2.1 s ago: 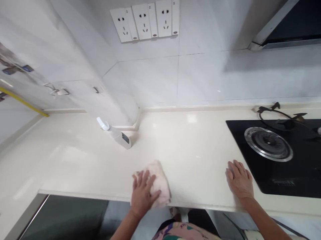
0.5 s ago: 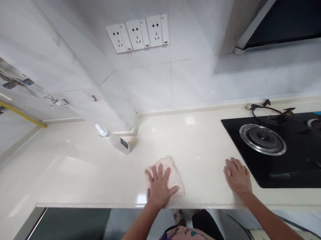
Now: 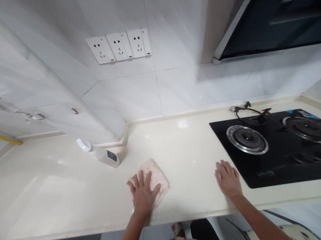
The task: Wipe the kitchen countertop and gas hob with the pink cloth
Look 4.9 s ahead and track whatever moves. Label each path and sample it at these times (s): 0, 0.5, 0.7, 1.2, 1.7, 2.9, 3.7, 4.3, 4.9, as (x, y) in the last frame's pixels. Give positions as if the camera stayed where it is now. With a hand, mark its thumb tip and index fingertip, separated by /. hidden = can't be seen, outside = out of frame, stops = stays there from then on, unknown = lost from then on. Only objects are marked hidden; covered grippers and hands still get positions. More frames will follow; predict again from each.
pink cloth: (150, 181) (186, 160) (196, 185) (157, 160) (198, 160) (204, 136) (245, 168) (199, 173) (245, 189)
left hand: (157, 185)/(150, 173) (194, 166)/(187, 152) (204, 198)/(200, 176) (164, 159)/(157, 152) (205, 168)/(201, 153) (173, 165)/(173, 155) stops
right hand: (218, 172)/(218, 164) (218, 170)/(217, 164) (218, 170)/(217, 164) (217, 170)/(216, 163) (218, 170)/(216, 163) (198, 138)/(199, 131) (236, 166)/(238, 162) (196, 180)/(193, 170) (254, 188)/(251, 182)

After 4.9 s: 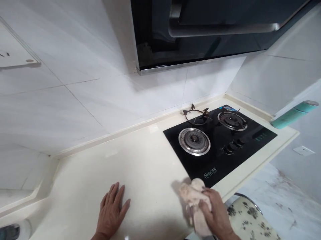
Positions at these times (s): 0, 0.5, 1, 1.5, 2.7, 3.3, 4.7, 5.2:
pink cloth: (197, 204) (203, 168) (204, 208) (245, 170) (209, 206) (169, 235) (247, 156) (240, 144)
left hand: (126, 201)/(123, 186) (126, 200)/(123, 186) (126, 200)/(123, 185) (126, 200)/(124, 185) (128, 199)/(125, 186) (127, 199)/(124, 186) (165, 169)/(162, 161) (165, 169)/(162, 162)
right hand: (203, 199)/(201, 193) (193, 165)/(197, 158) (202, 209)/(201, 203) (240, 166)/(248, 165) (213, 211)/(206, 203) outside/(166, 229) (248, 152)/(248, 150) unknown

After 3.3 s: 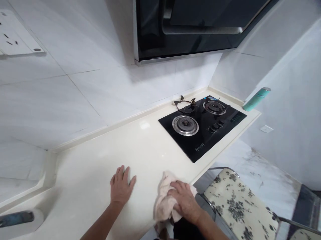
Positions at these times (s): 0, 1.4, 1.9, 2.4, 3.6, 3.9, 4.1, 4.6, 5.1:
pink cloth: (172, 197) (226, 134) (221, 125) (217, 118) (203, 137) (205, 129) (204, 129) (202, 126) (224, 129)
left hand: (133, 177)/(128, 168) (163, 150)/(160, 145) stops
right hand: (172, 205)/(168, 193) (227, 130)/(227, 129) unknown

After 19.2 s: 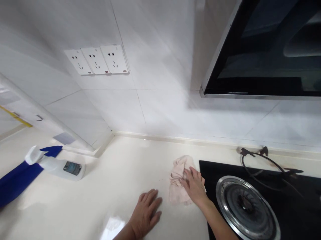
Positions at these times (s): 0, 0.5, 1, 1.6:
pink cloth: (182, 180) (188, 159) (181, 204) (212, 167)
right hand: (181, 179)/(183, 171) (179, 157)/(185, 150) (181, 207)/(178, 202) (201, 164)/(206, 157)

